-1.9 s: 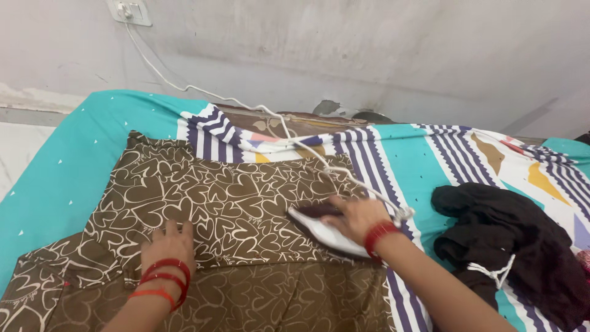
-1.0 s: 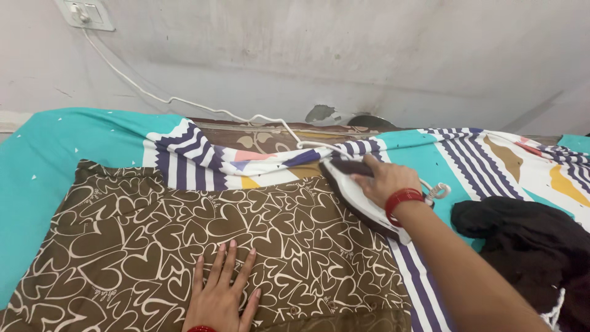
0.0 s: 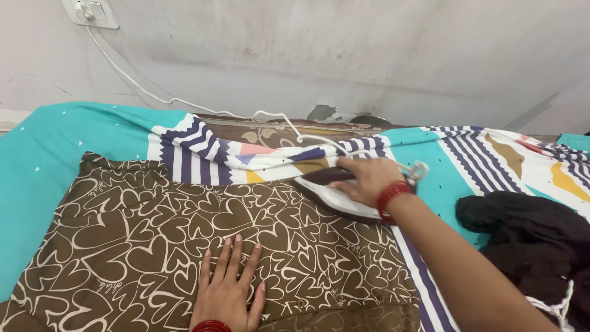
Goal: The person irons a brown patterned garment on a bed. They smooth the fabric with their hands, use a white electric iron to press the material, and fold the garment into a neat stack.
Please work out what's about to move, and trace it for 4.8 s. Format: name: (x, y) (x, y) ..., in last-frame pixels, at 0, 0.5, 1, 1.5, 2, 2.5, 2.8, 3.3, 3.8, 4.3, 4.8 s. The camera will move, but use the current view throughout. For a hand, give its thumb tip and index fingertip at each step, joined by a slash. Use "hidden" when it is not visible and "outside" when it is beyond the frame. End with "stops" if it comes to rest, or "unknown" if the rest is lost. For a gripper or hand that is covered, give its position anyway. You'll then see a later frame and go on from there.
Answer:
white and maroon electric iron: (354, 192) (333, 200) (379, 243) (361, 202) (370, 246) (344, 197) (377, 236) (377, 222) (379, 219) (424, 266) (381, 246)
left hand: (260, 283)/(255, 243) (258, 285)/(257, 242) (255, 287)/(254, 244) (257, 285)/(255, 241) (254, 283)/(253, 241) (256, 283)/(256, 239) (251, 283)/(251, 241) (251, 283)/(252, 240) (251, 286)/(253, 243) (238, 306)/(241, 264) (223, 323)/(221, 278)
right hand: (331, 185)/(339, 164) (311, 178)/(323, 163) (361, 213)/(378, 201) (344, 175)/(357, 158) (342, 225)/(353, 201) (326, 168)/(342, 158) (355, 204)/(371, 190) (361, 191)/(377, 182) (362, 191)/(375, 178) (430, 277)/(407, 250) (391, 238)/(363, 243)

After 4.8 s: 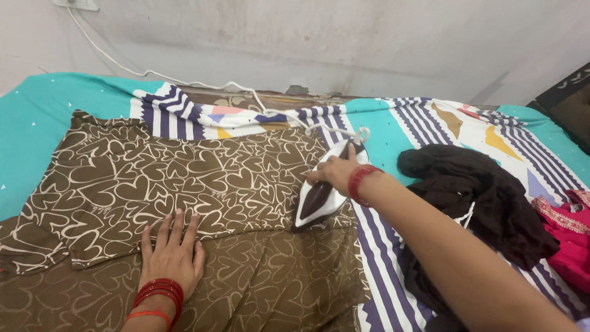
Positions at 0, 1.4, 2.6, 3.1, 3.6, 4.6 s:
white and maroon electric iron: (326, 184) (324, 177) (300, 191) (298, 189) (334, 174) (359, 183)
right hand: (333, 177)/(313, 184) (324, 171)/(315, 169) (297, 188)/(283, 189) (297, 186)/(286, 185) (330, 167)/(319, 159) (364, 179)/(355, 180)

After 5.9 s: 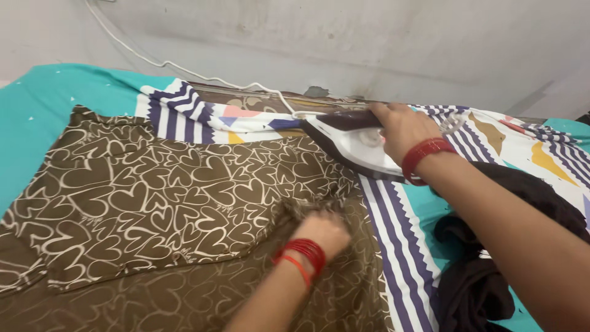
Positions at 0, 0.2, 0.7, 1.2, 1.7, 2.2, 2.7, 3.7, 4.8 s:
white and maroon electric iron: (367, 142) (356, 135) (303, 180) (344, 220) (144, 224) (266, 215) (224, 198) (306, 185) (270, 151)
brown heart-patterned garment: (189, 238) (193, 243) (177, 255) stops
left hand: (333, 236)/(330, 234) (384, 255)/(379, 251) (348, 306)/(352, 265) (121, 284)/(131, 256) (25, 287)/(3, 271) (27, 288)/outside (32, 287)/outside (38, 272)/outside (154, 222)/(95, 186)
right hand: (385, 130)/(371, 106) (370, 119)/(358, 103) (309, 170)/(290, 150) (344, 219)/(324, 194) (99, 218)/(120, 193) (242, 200)/(250, 179) (198, 189)/(210, 169) (287, 170)/(295, 156) (246, 142)/(255, 132)

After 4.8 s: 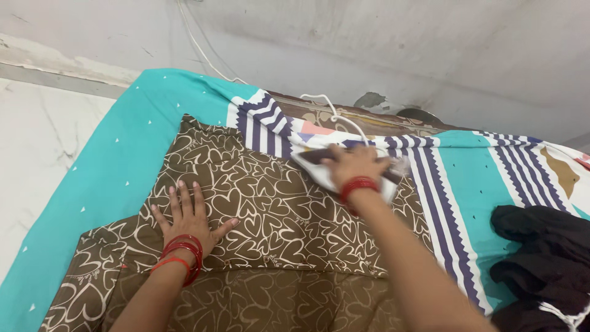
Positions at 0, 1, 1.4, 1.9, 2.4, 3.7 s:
white and maroon electric iron: (347, 171) (238, 194) (212, 197) (298, 230) (190, 192) (265, 148)
left hand: (237, 221)/(194, 182) (148, 236)/(107, 217) (143, 245)/(107, 222) (146, 246)/(109, 220) (140, 244)/(95, 220) (150, 248)/(117, 221)
right hand: (326, 161)/(333, 150) (211, 180)/(234, 166) (183, 187)/(196, 171) (280, 226)/(289, 200) (159, 179)/(179, 161) (245, 133)/(257, 113)

